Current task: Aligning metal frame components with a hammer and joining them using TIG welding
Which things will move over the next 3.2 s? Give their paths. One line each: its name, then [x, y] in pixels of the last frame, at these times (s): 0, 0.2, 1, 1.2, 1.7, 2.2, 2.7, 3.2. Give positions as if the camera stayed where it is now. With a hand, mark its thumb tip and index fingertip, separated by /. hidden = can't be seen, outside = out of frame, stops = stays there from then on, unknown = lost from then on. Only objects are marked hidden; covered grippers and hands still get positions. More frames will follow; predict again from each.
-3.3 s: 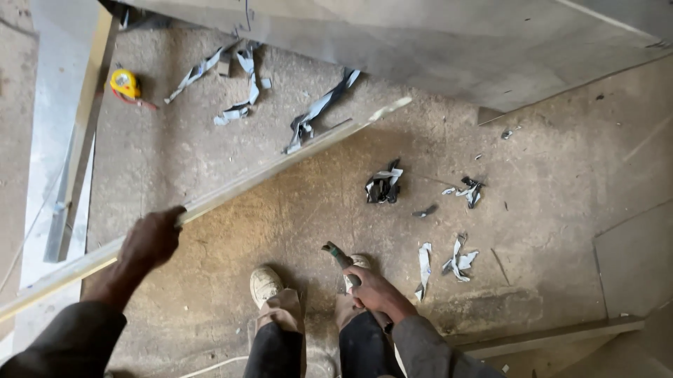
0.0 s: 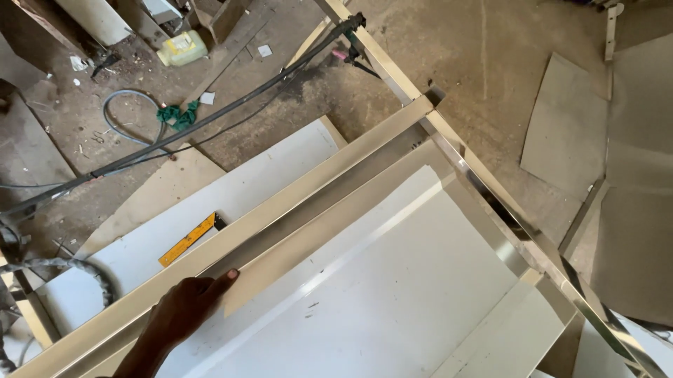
folded metal panel with white protective film: [352, 289] [359, 274] [367, 243] [367, 244] [364, 242] [368, 234] [373, 232] [373, 230]
left hand: [236, 269]/[196, 297] [246, 259]/[211, 290] [254, 255]/[223, 288] [255, 244]/[230, 280] [249, 232]/[243, 256] [252, 228]/[245, 247] stops

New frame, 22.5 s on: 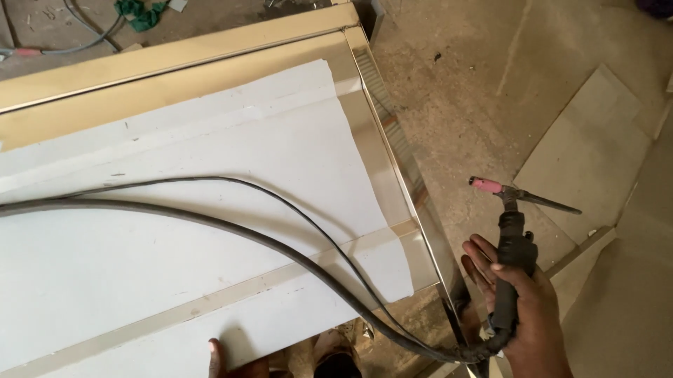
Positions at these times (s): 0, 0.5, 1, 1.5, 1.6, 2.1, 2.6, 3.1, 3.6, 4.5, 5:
folded metal panel with white protective film: [200, 215] [230, 212] [218, 213] [200, 224] [199, 227] [43, 285] outside outside outside outside outside
TIG welding torch with pink nozzle: [513, 247] [494, 258] [491, 261] [488, 261] [485, 260] [476, 191] outside hidden hidden outside outside
left hand: [209, 343]/[246, 327] [240, 325]/[266, 308] [247, 327]/[265, 312] [241, 326]/[256, 310] [252, 315]/[264, 300] [190, 367]/[207, 337] outside outside outside outside outside
right hand: [455, 261]/[464, 225] [458, 299]/[478, 251] [475, 283]/[497, 250] [496, 283]/[507, 262] [496, 284]/[503, 266] [450, 187]/[412, 244] unknown

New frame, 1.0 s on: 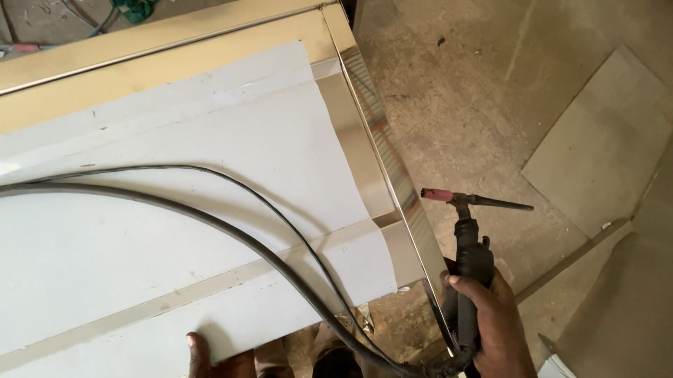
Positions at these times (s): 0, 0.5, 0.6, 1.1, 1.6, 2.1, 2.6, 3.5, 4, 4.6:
folded metal panel with white protective film: [184, 205] [160, 216] [156, 220] outside outside outside outside outside outside outside
TIG welding torch with pink nozzle: [472, 255] [473, 255] [470, 254] [445, 178] outside hidden hidden outside outside outside
left hand: [213, 323]/[236, 308] [202, 323]/[221, 306] [212, 311]/[229, 296] [149, 364]/[172, 333] outside outside outside outside outside outside
right hand: [453, 279]/[479, 243] [479, 278]/[493, 255] [480, 280]/[490, 260] [421, 175]/[381, 237] unknown

